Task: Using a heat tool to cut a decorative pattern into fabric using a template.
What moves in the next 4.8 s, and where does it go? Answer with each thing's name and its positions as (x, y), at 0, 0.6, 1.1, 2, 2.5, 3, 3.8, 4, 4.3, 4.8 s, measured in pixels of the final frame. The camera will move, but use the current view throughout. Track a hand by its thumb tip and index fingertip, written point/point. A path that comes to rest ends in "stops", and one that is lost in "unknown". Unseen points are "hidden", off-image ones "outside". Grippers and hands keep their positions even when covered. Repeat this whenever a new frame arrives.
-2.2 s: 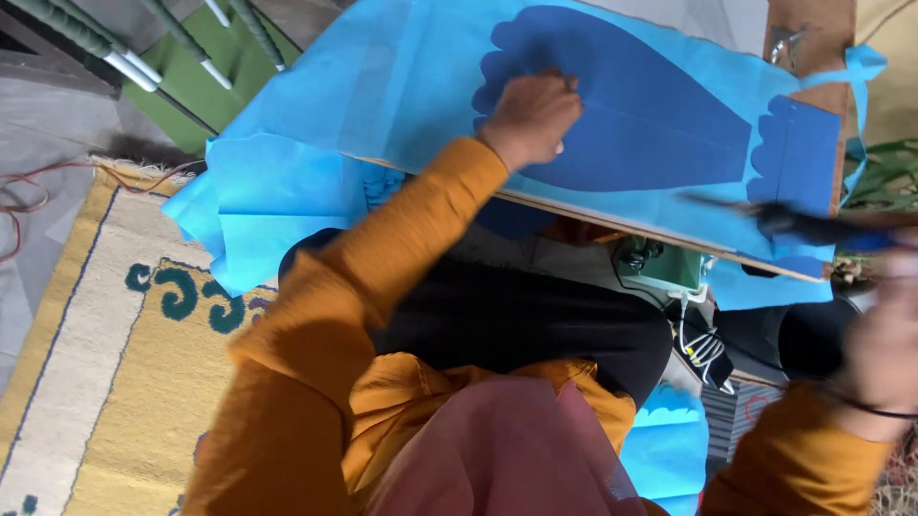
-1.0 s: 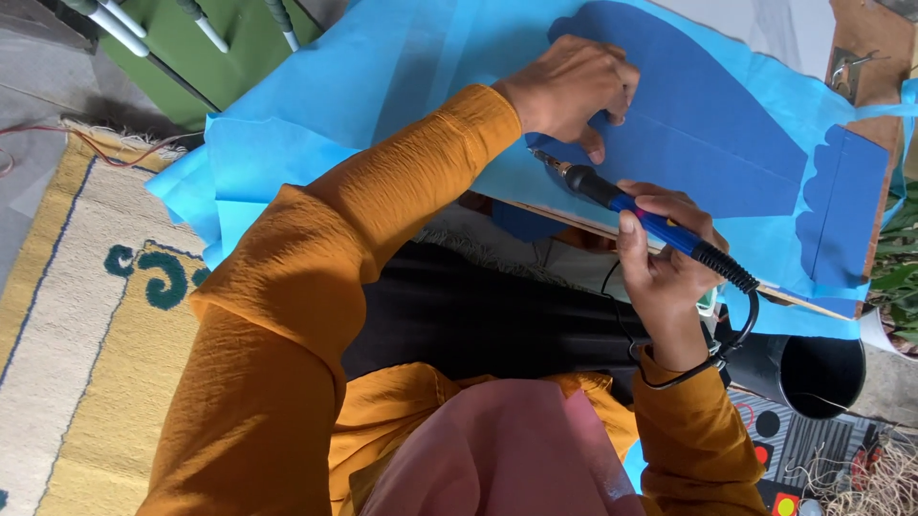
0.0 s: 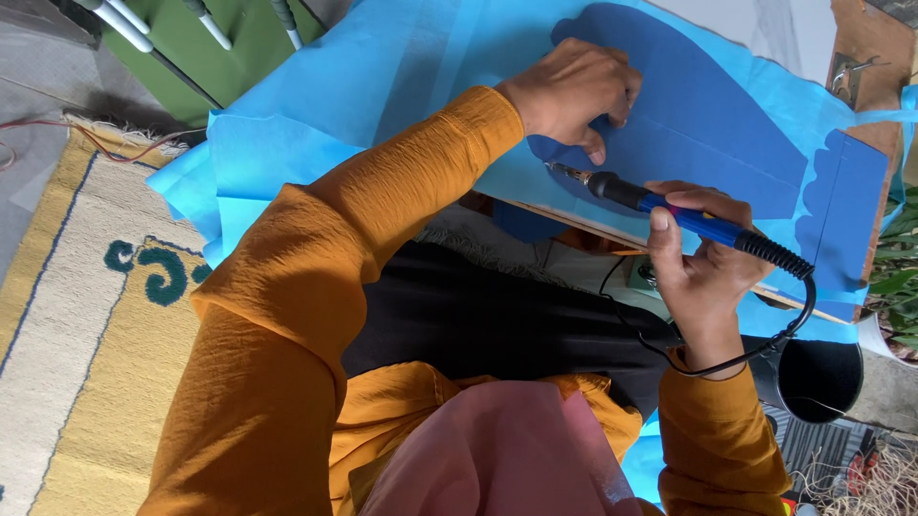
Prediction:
blue and black soldering iron: (660, 205) (663, 208) (676, 220) (701, 226) (727, 234) (746, 240) (762, 244) (769, 246) (782, 249) (800, 247)
left hand: (599, 164)/(606, 127) (595, 176)/(605, 128) (590, 172)/(612, 129) (587, 182)/(612, 128) (579, 183)/(636, 136) (577, 180)/(640, 142) (613, 188)/(630, 151) (610, 186)/(643, 156) (619, 184)/(655, 172) (627, 188)/(657, 173)
right hand: (656, 211)/(679, 203) (659, 210)/(677, 198) (682, 225)/(700, 216) (706, 229)/(720, 221) (734, 236)/(743, 229) (761, 243)/(770, 235) (776, 247)/(783, 239) (786, 247)/(793, 239) (799, 250)/(806, 242) (819, 249)/(826, 241)

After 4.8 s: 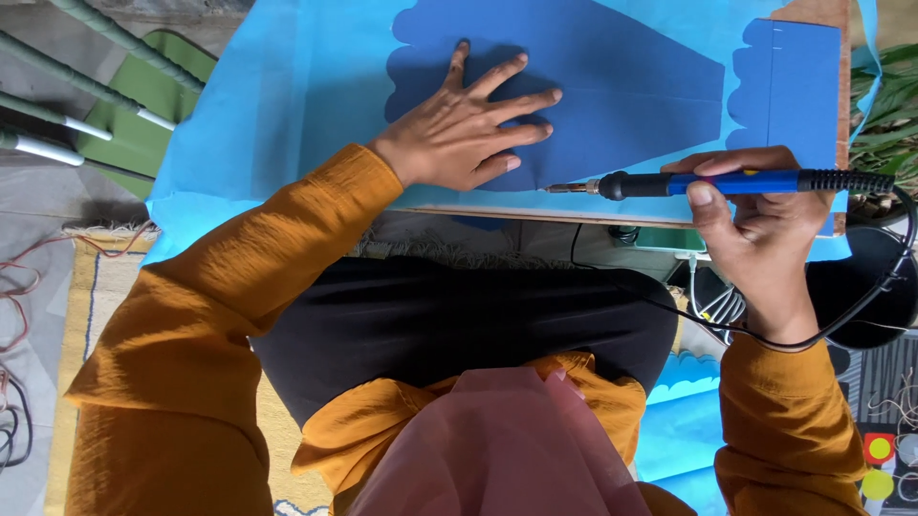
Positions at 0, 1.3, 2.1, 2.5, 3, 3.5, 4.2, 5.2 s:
blue and black soldering iron: (677, 183) (732, 167) (781, 156) (794, 150) (825, 137) (838, 135) (869, 129) outside
left hand: (516, 163)/(548, 137) (537, 158)/(589, 146) (561, 155)/(571, 153) (558, 159)/(607, 156) (562, 155)/(601, 158) (608, 161)/(654, 143) (611, 160)/(644, 151) (611, 158)/(644, 152)
right hand: (693, 182)/(705, 168) (749, 162)/(760, 152) (801, 149)/(811, 139) (813, 140)/(823, 134) (848, 126)/(855, 124) (863, 122)/(871, 119) (903, 112)/(899, 113) outside

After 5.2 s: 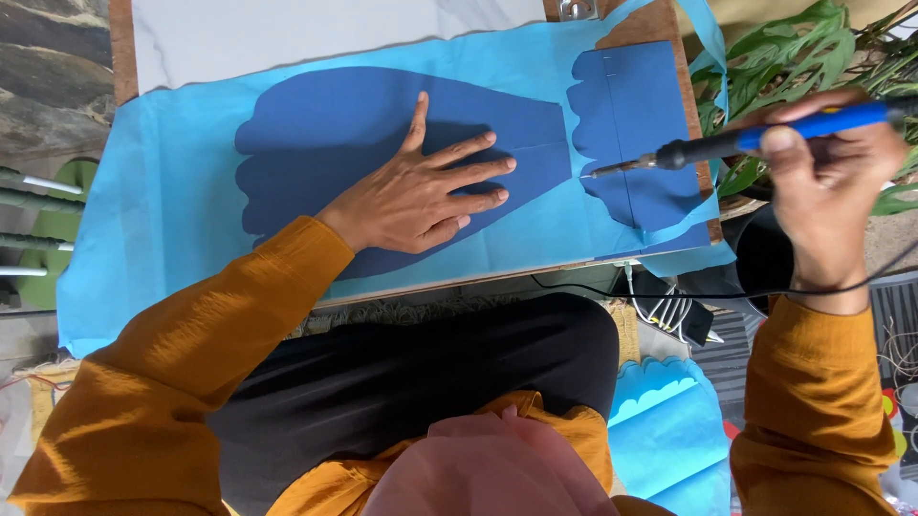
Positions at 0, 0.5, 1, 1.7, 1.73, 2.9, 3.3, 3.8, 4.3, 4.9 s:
blue and black soldering iron: (743, 140) (720, 110) (612, 38) (606, 53) stops
left hand: (472, 218)/(505, 204) (475, 223)/(508, 201) (473, 219)/(506, 202) (475, 222)/(509, 202) (475, 222)/(509, 202) (468, 213)/(505, 188) (475, 207)/(501, 194) (380, 233)/(409, 196) (365, 240)/(396, 197) (368, 223)/(395, 176)
right hand: (767, 123)/(772, 116) (705, 122)/(722, 118) (626, 43)/(607, 51) (629, 45)/(590, 40) (633, 43)/(591, 34) (457, 310)/(452, 264) (396, 321)/(370, 295) (379, 303)/(357, 281) (321, 312)/(299, 302) (271, 324)/(248, 301)

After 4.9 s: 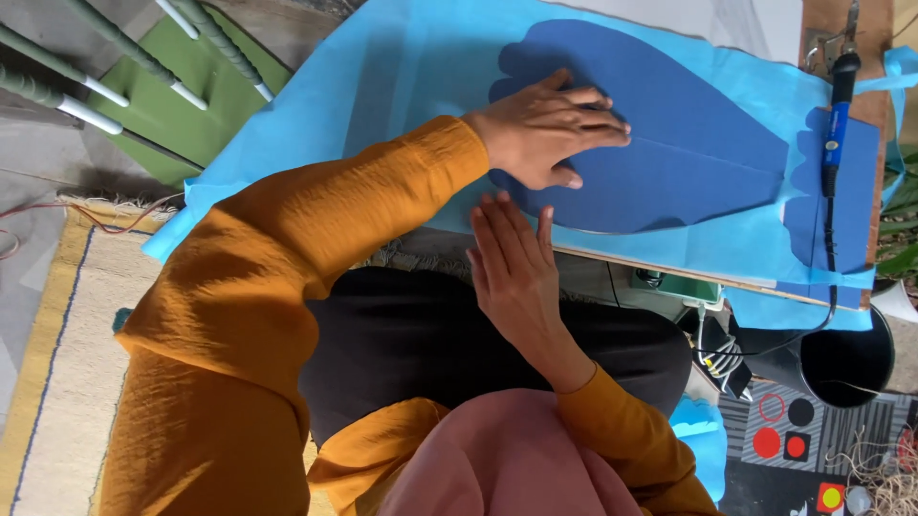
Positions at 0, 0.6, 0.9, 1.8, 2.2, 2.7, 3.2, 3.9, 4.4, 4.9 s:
blue and black soldering iron: (838, 115) (838, 115) (838, 115) (848, 93) (839, 100) stops
light blue fabric sheet: (430, 89) (430, 89) (430, 89) (430, 89) (417, 80) (421, 79) (424, 73) (430, 70) (434, 72) (429, 85)
left hand: (577, 182)/(622, 149) (577, 185)/(618, 149) (620, 189)/(638, 150) (606, 207)/(674, 161) (601, 202)/(685, 159) (602, 201)/(690, 158) (589, 191)/(712, 155) (592, 200)/(710, 158) (596, 199)/(710, 160) (587, 208)/(608, 161)
right hand: (474, 241)/(472, 211) (503, 268)/(496, 231) (879, 174)/(865, 135) (781, 163)/(794, 120) (762, 123)/(753, 84) (768, 121)/(756, 87) (773, 125)/(750, 92) (761, 118)/(753, 80) (743, 114)/(707, 69) (675, 82)/(642, 35)

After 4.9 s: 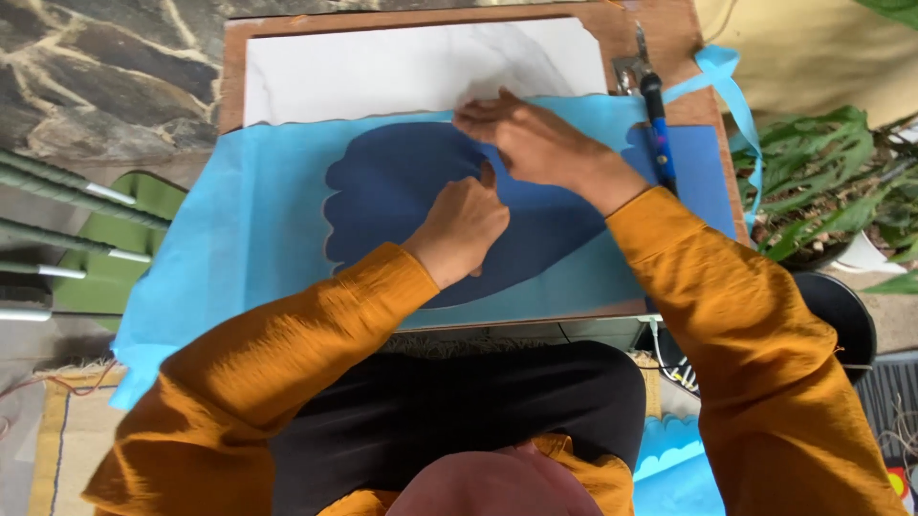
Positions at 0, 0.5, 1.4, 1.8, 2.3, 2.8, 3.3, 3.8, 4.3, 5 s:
large dark blue scalloped template: (459, 212) (459, 212) (459, 212) (459, 212) (459, 212) (459, 212) (459, 212) (459, 212) (473, 193) (461, 177)
light blue fabric sheet: (287, 212) (289, 228) (298, 234) (297, 232) (299, 233) (286, 240) (260, 238) (260, 238) (260, 213) (254, 216)
left hand: (469, 274)/(474, 226) (485, 268)/(485, 186) (491, 267)/(465, 181) (489, 269)/(465, 180) (491, 265)/(469, 191) (501, 264)/(481, 181) (496, 260)/(459, 173) (455, 228)/(429, 176) (346, 252)/(315, 207) (332, 241)/(307, 198)
right hand: (505, 144)/(454, 119) (451, 137)/(390, 124) (408, 112)/(426, 100) (392, 110)/(412, 92) (368, 112)/(393, 91) (309, 170)/(314, 111) (571, 158)/(561, 143) (498, 204)/(508, 147) (514, 158)/(528, 120) (539, 90)/(540, 95)

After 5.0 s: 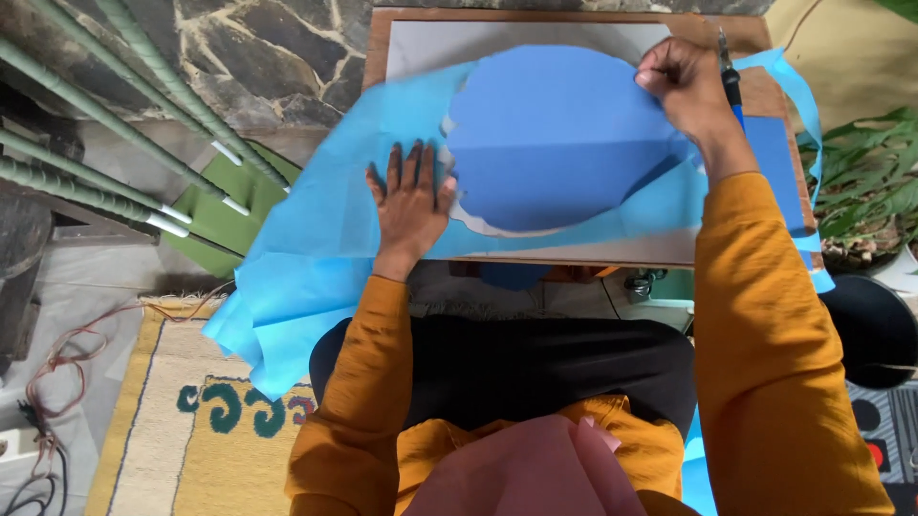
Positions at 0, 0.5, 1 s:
light blue fabric sheet: (394, 151) (379, 170) (379, 170)
left hand: (453, 179)/(431, 145) (459, 144)/(462, 127) (468, 140)/(431, 163)
right hand: (639, 71)/(641, 74) (618, 75)/(618, 71) (557, 81)/(563, 42)

